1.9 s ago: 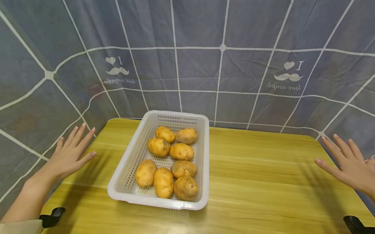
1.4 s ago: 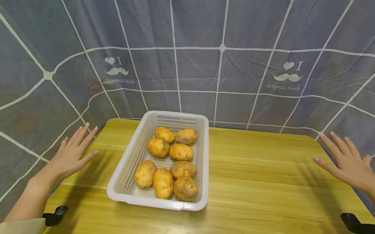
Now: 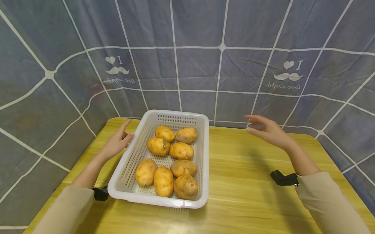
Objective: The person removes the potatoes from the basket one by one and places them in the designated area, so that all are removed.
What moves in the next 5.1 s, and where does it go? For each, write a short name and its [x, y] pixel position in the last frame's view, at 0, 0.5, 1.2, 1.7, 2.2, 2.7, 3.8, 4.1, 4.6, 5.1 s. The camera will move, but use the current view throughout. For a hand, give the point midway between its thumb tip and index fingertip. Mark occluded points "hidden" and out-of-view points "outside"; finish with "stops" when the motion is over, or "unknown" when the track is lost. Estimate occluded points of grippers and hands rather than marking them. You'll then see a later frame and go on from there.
right hand: [244, 124] [224, 119] [203, 117] [189, 118] [181, 121] [177, 127] [178, 136] [178, 134] [177, 136] [175, 133]

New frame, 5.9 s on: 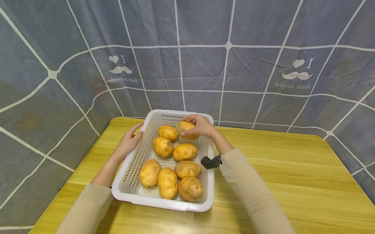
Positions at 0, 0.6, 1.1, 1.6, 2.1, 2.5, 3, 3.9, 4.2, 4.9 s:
brownish potato: [188, 130] [194, 122] [199, 122] [208, 127] [219, 128] [226, 129] [232, 132] [235, 138] [234, 139] [232, 136]
right hand: [180, 128] [187, 119] [192, 119] [202, 123] [213, 124] [220, 125] [227, 127] [230, 133] [229, 134] [227, 131]

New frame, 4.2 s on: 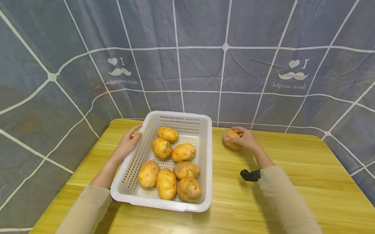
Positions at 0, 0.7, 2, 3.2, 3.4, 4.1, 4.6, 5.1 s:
brownish potato: [232, 139] [230, 136] [227, 132] stops
right hand: [227, 134] [225, 131] [223, 126] [223, 125] [221, 125] [208, 125] [197, 127] [187, 130]

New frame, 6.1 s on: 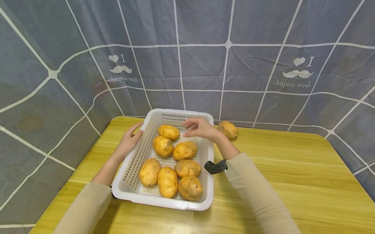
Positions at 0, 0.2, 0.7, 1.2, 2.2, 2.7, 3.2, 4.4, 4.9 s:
yellow oval potato: [185, 151] [185, 151] [185, 151] [185, 152] [185, 152] [185, 150] [186, 148] [194, 139] [200, 134]
right hand: [180, 130] [178, 132] [177, 137] [175, 145] [176, 150] [177, 148] [176, 146] [185, 136] [193, 132]

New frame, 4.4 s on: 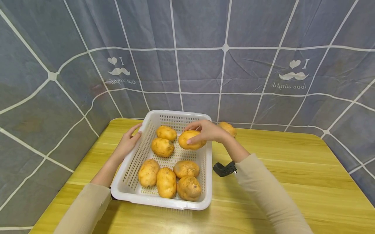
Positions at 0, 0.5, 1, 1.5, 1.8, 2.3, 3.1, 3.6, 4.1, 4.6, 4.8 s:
yellow oval potato: [192, 140] [199, 135] [206, 133] [215, 133] [221, 134] [232, 136] [244, 143] [249, 144] stops
right hand: [184, 137] [191, 133] [199, 130] [208, 130] [215, 131] [226, 132] [239, 137] [245, 138] [248, 138] [247, 135] [247, 135]

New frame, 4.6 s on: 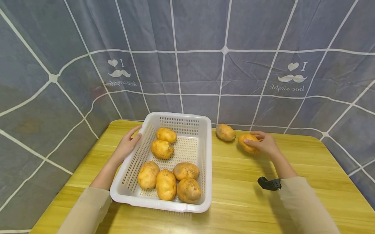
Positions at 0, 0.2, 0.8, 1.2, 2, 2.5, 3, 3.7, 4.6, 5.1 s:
yellow oval potato: [250, 144] [249, 143] [247, 139] [246, 138] [245, 136] stops
right hand: [247, 137] [246, 136] [245, 133] [244, 131] [243, 128] [245, 127] [243, 125] [225, 127] [202, 125] [194, 124]

